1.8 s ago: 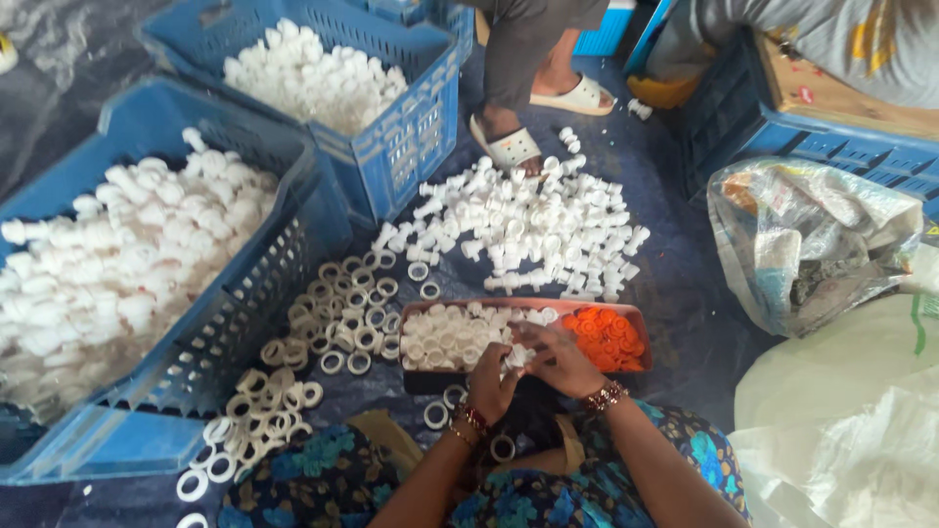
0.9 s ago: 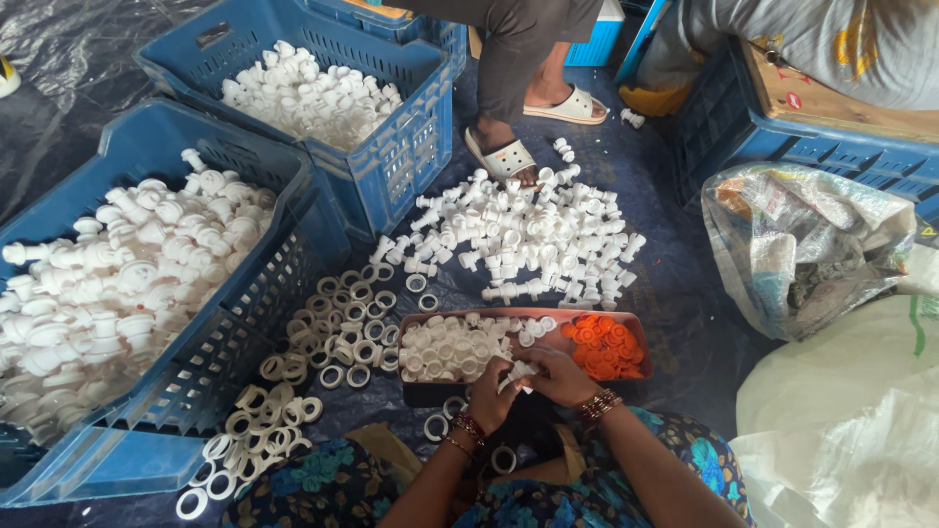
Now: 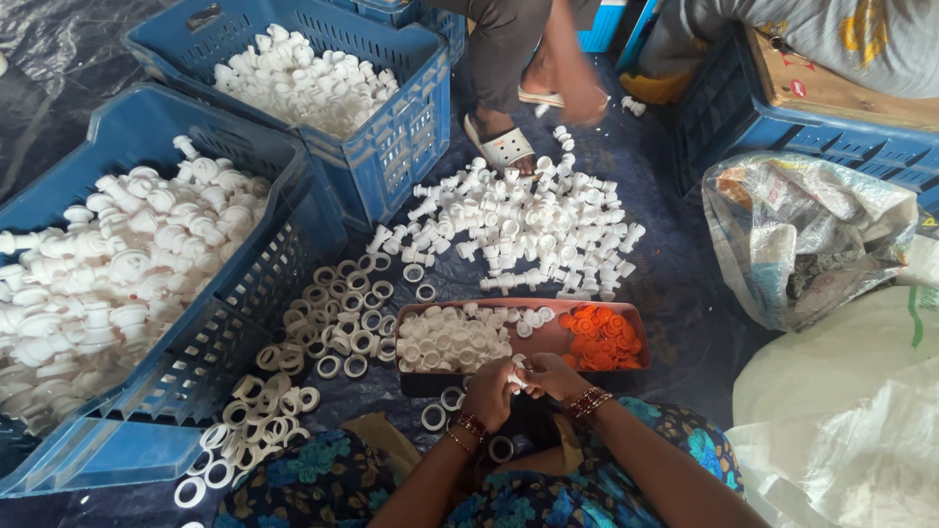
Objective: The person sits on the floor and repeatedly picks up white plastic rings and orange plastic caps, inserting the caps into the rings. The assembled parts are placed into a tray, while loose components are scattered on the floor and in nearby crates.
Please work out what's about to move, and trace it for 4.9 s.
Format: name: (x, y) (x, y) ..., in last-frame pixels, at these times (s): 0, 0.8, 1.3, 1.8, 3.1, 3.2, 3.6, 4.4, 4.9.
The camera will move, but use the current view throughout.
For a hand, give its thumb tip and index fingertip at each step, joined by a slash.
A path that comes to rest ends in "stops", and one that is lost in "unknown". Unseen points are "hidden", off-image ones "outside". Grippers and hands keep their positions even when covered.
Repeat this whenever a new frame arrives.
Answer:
white plastic tap body: (518, 375) (454, 254) (472, 255) stops
white plastic tap body: hidden hidden (497, 278) (522, 380) (513, 374) (513, 372) (513, 372) (510, 372) (507, 367)
orange plastic cap: hidden hidden hidden (591, 333) (516, 371) (516, 369) (516, 369) (511, 368) (509, 365)
left hand: (515, 385)/(511, 372) (522, 358)/(506, 338) (512, 352)/(505, 339) (519, 368)/(515, 356) (527, 380)/(515, 359) (529, 379)/(515, 359) (532, 380)/(515, 358) (529, 373)/(511, 358) (522, 373)/(508, 357)
right hand: (518, 371)/(521, 374) (461, 253)/(459, 242) (498, 288)/(494, 275) (588, 337)/(586, 327) (527, 366)/(526, 360) (527, 367)/(525, 361) (527, 366)/(524, 358) (528, 370)/(531, 360) (523, 364)/(510, 349)

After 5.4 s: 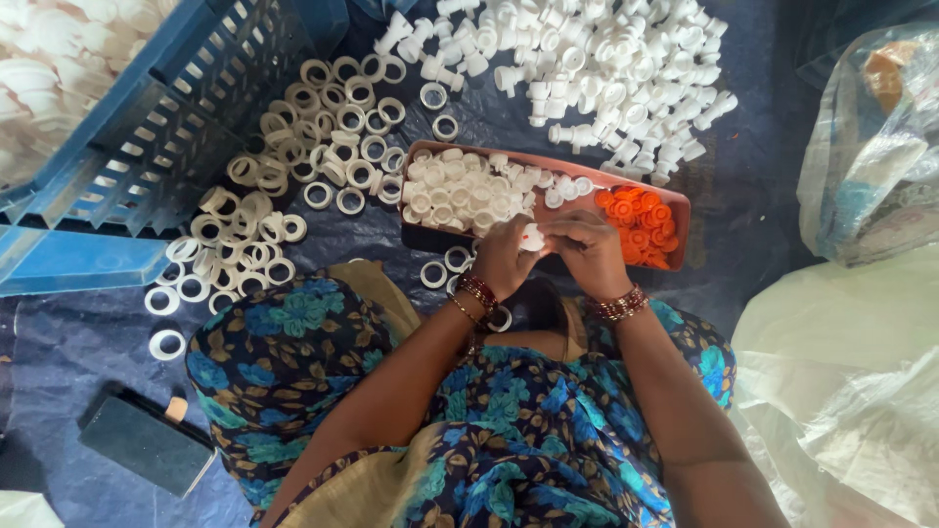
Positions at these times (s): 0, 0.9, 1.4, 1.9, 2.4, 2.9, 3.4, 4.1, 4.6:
white plastic tap body: (530, 239) (522, 217) (534, 215) (513, 223) (536, 234) (538, 235) (542, 239) (540, 233) (544, 226)
left hand: (540, 251)/(533, 228) (529, 221)/(531, 206) (538, 219)/(535, 208) (518, 223)/(519, 212) (548, 242)/(542, 224) (542, 243)/(532, 228) (544, 247)/(541, 227) (539, 242)/(534, 223) (540, 239)/(534, 220)
right hand: (551, 244)/(544, 232) (516, 275)/(515, 254) (489, 287)/(486, 273) (549, 221)/(543, 200) (549, 237)/(545, 206) (555, 241)/(543, 215) (552, 236)/(556, 212) (552, 245)/(554, 202) (560, 238)/(563, 198)

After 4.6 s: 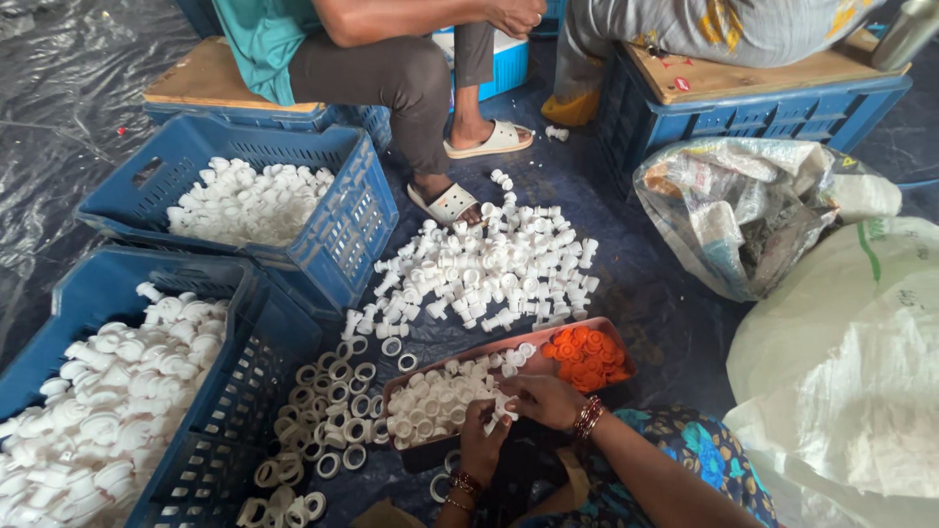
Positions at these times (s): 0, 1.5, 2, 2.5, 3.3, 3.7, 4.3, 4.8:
white plastic tap body: (500, 406) (509, 415) (507, 424) (511, 425) (511, 428) (508, 431) (492, 406) (502, 409)
left hand: (508, 418)/(497, 405) (513, 428)/(502, 415) (514, 428)/(502, 419) (515, 430)/(505, 420) (516, 431)/(501, 420) (514, 431)/(502, 424) (501, 406)/(486, 394) (507, 410)/(495, 400)
right hand: (510, 410)/(498, 378) (514, 422)/(501, 394) (511, 425)/(500, 401) (515, 421)/(508, 404) (514, 425)/(512, 412) (512, 421)/(511, 413) (562, 329)/(585, 261) (614, 428)/(668, 279)

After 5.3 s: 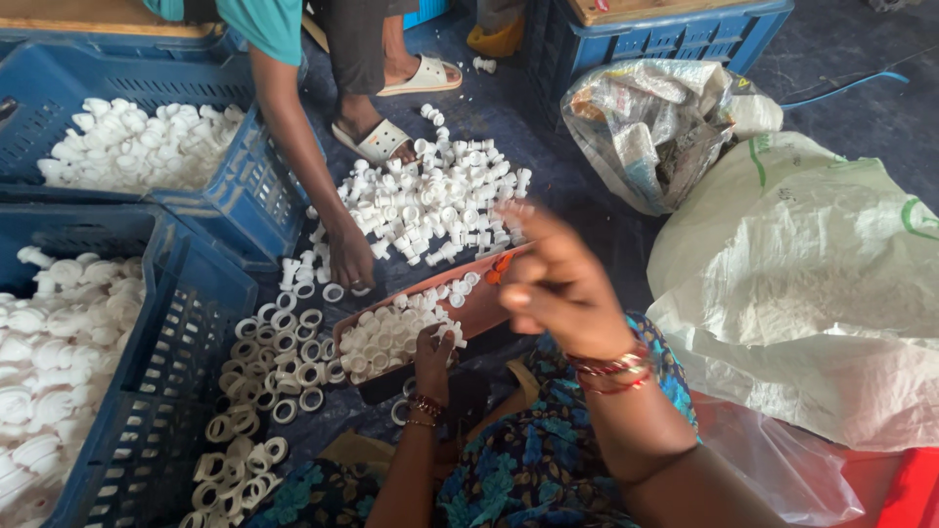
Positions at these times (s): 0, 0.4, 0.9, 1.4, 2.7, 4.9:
white plastic tap body: (449, 333) (464, 346) (462, 345) (475, 345) hidden hidden
white plastic tap body: hidden hidden hidden hidden (319, 265) (419, 304)
left hand: (450, 334)/(445, 327) (456, 342)/(457, 330) (461, 354)/(453, 346) (467, 343)/(460, 340) (451, 344)/(447, 342) (401, 286)/(419, 284)
right hand: (512, 299)/(510, 220) (465, 335)/(451, 319) (467, 348)/(455, 329) (479, 335)/(476, 325) (342, 284)/(329, 284) (587, 80)/(602, 32)

